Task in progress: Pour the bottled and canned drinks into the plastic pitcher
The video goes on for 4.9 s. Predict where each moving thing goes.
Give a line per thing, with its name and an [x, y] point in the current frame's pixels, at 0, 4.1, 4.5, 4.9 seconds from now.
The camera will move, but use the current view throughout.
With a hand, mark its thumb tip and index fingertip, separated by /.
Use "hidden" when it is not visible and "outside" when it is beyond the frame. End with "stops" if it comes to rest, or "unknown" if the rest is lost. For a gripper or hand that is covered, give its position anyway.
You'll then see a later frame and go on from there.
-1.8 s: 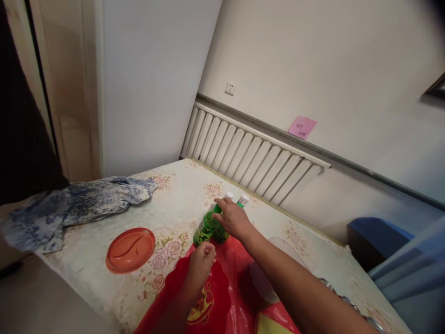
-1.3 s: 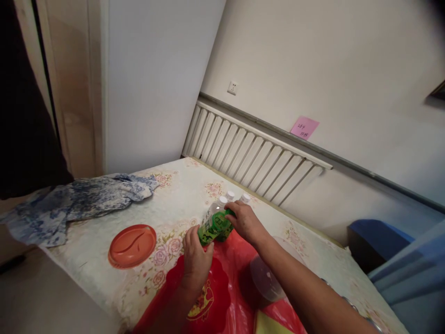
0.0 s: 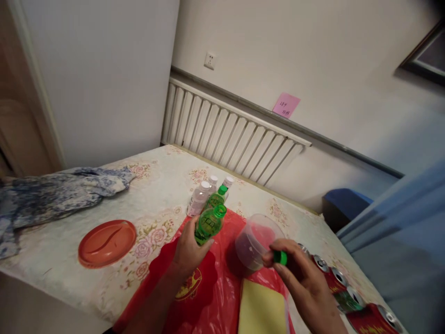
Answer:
green tea bottle: [209, 224] [206, 229] [207, 230] [210, 233]
green bottle cap: [280, 257] hidden [263, 322] [263, 322]
left hand: [208, 237]/[202, 217] [209, 241]/[205, 220] [211, 243]/[209, 221] [209, 247]/[211, 224]

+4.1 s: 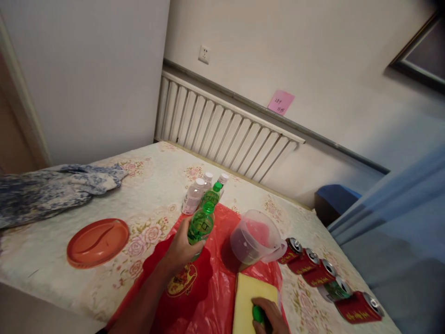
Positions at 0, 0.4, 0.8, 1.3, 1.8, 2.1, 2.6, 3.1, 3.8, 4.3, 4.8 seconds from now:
green tea bottle: [200, 226] [202, 227] [205, 230] [204, 234] [203, 237] [204, 238] stops
clear plastic pitcher: [253, 238] [253, 238] [253, 238] [249, 235] [250, 228] [256, 231] stops
left hand: [203, 238]/[200, 217] [205, 240]/[203, 218] [204, 244]/[205, 221] [203, 248]/[208, 224] [201, 253]/[207, 230] [201, 254]/[207, 231] [202, 255]/[210, 231] [204, 255]/[211, 233] stops

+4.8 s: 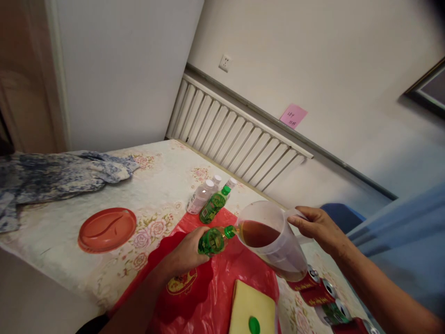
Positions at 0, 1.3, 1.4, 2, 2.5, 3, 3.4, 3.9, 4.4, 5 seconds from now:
clear plastic pitcher: [271, 238] [270, 238] [270, 238] [269, 237] [268, 237] [259, 236] [255, 236] [261, 239] [261, 239] [263, 235]

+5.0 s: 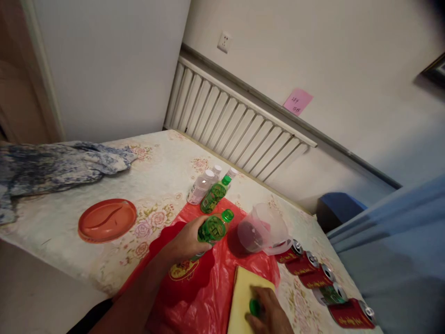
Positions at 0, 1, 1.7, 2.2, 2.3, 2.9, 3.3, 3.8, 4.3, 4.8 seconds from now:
green bottle cap: [254, 307] [242, 238] [232, 213] [232, 216] [232, 216] [233, 217] [232, 218] stops
right hand: [253, 313]/[249, 289] [242, 246]/[243, 231] [237, 215]/[242, 213] [231, 221]/[236, 217] [231, 221]/[236, 216] [236, 223]/[238, 210] [233, 223]/[240, 205] [233, 223]/[239, 203] [233, 224]/[239, 205] [215, 246]/[223, 222]

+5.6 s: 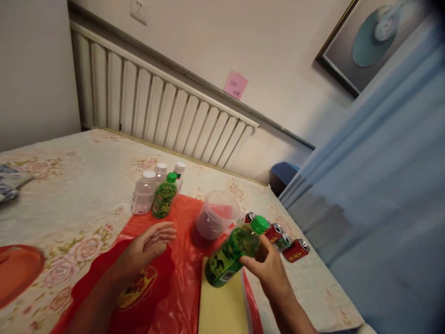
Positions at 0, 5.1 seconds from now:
green tea bottle: [233, 255] [296, 254]
green bottle cap: [260, 224] [315, 240]
right hand: [239, 257]/[241, 233] [306, 245]/[308, 240]

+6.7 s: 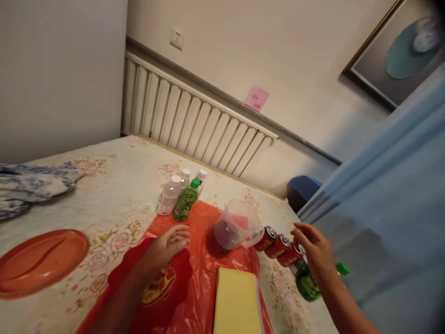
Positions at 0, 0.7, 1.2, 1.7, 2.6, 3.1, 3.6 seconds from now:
green tea bottle: [186, 201] [185, 204] [186, 211] [190, 228] [184, 224] [183, 229] [181, 231]
green bottle cap: [195, 183] [194, 185] [202, 191] [206, 211] [239, 306] stops
left hand: [187, 240]/[187, 229] [179, 238]/[180, 230] [176, 234]/[168, 212] [185, 242]/[184, 218] [184, 246]/[182, 223] [180, 252]/[181, 225] [176, 255]/[180, 225]
right hand: [293, 229]/[293, 225] [193, 191]/[189, 181] [197, 197]/[193, 192] [202, 217]/[198, 210] [238, 298]/[234, 300] [247, 274]/[246, 274] [263, 229]/[251, 242]

